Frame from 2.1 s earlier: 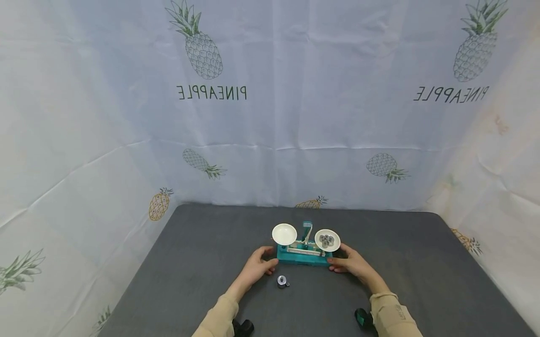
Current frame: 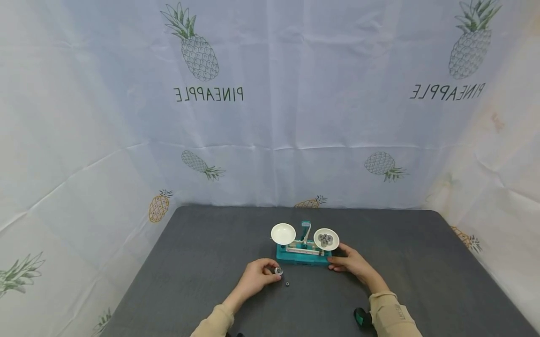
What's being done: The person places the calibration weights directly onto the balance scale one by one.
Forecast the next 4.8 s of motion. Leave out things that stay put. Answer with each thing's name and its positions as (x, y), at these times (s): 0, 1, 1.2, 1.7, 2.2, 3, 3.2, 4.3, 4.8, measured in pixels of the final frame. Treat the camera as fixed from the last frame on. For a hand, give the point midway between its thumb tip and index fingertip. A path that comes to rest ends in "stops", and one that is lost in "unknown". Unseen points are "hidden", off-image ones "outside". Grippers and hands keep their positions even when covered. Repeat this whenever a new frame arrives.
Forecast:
large silver calibration weight: (278, 271) (274, 239) (274, 233) (280, 228) stops
left hand: (280, 278) (276, 244) (276, 237) (280, 232) (284, 232) (280, 231) (279, 233) (290, 280) (288, 290)

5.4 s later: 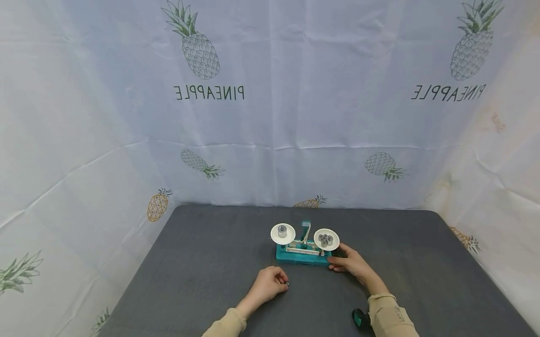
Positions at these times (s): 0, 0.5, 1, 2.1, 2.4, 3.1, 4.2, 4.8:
small silver calibration weight: (287, 284) (285, 280) (277, 260) (277, 234) stops
left hand: (287, 290) (286, 285) (278, 266) (277, 238) (280, 239) (282, 240) (281, 239) (275, 233)

